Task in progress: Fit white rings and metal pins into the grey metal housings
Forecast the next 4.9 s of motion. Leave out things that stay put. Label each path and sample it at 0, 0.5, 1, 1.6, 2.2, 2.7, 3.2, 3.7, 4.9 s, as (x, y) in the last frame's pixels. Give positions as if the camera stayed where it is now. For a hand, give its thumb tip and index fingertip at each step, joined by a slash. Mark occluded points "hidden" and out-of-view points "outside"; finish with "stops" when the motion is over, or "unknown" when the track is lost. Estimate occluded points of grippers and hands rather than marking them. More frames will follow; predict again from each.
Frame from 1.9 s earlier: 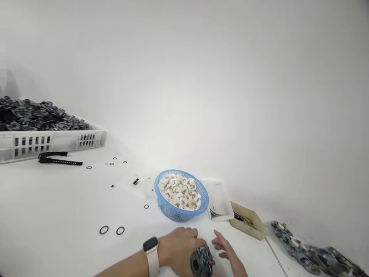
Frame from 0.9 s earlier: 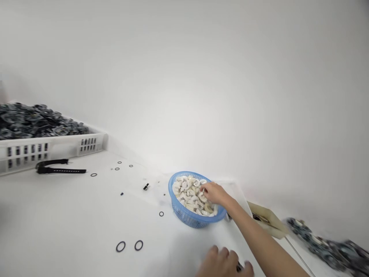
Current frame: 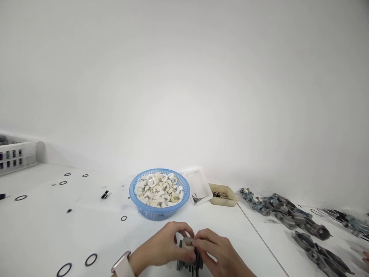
grey metal housing: (189, 259) (191, 255) (191, 252) (191, 250) (191, 251) (191, 254) stops
small metal pin: hidden hidden hidden hidden hidden (207, 202) (203, 216) (196, 238) (193, 237)
right hand: (202, 246)/(189, 244) (207, 202)/(202, 202) (197, 203)/(196, 202) (195, 203)/(195, 206) (198, 197)/(198, 201) (204, 200)/(204, 207) (201, 237)/(202, 245) (196, 229)/(195, 237) (196, 232)/(194, 236)

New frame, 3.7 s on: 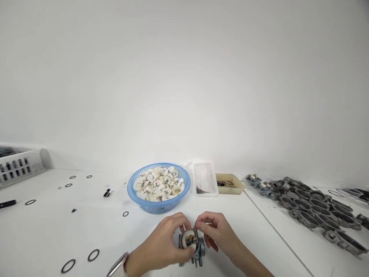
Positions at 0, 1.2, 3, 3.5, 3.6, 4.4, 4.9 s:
white plastic tray of pins: (205, 178) (205, 178) (205, 178) (205, 181) (203, 180) (200, 179) (197, 175)
left hand: (191, 250)/(190, 236) (191, 250)/(190, 236) (195, 264)/(190, 235) (200, 266)/(192, 235) (201, 264)/(192, 235) (198, 268)/(193, 237) (188, 224)/(185, 224)
right hand: (195, 221)/(195, 229) (196, 224)/(194, 228) (217, 203)/(216, 206) (215, 189)/(218, 196) (215, 186)/(217, 193) (214, 179)/(214, 179) outside/(182, 236)

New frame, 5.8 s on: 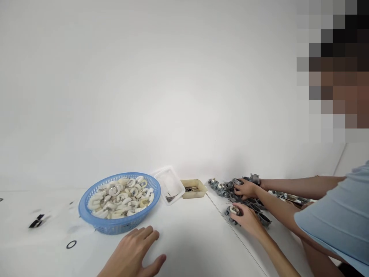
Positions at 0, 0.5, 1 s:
grey metal housing: (234, 213) (227, 199) (238, 210)
white plastic ring: (234, 209) (229, 195) (237, 204)
right hand: (233, 212)/(232, 205) (225, 195)/(227, 194) (233, 210)/(234, 207)

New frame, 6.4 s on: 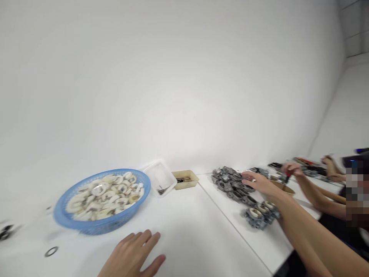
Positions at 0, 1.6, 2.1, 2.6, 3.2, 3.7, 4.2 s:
left hand: (162, 254)/(161, 237) (147, 253)/(143, 255) (146, 252)/(144, 255) (149, 251)/(146, 256) (150, 248)/(148, 256) stops

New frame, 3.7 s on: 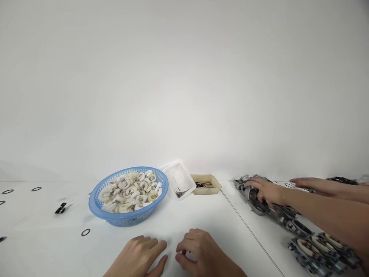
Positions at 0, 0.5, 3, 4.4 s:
left hand: (166, 254)/(162, 262) (164, 253)/(162, 261) (166, 248)/(161, 243) (164, 242)/(158, 235)
right hand: (179, 258)/(180, 258) (179, 255)/(179, 257) (181, 255)/(176, 251) (182, 256)/(176, 253)

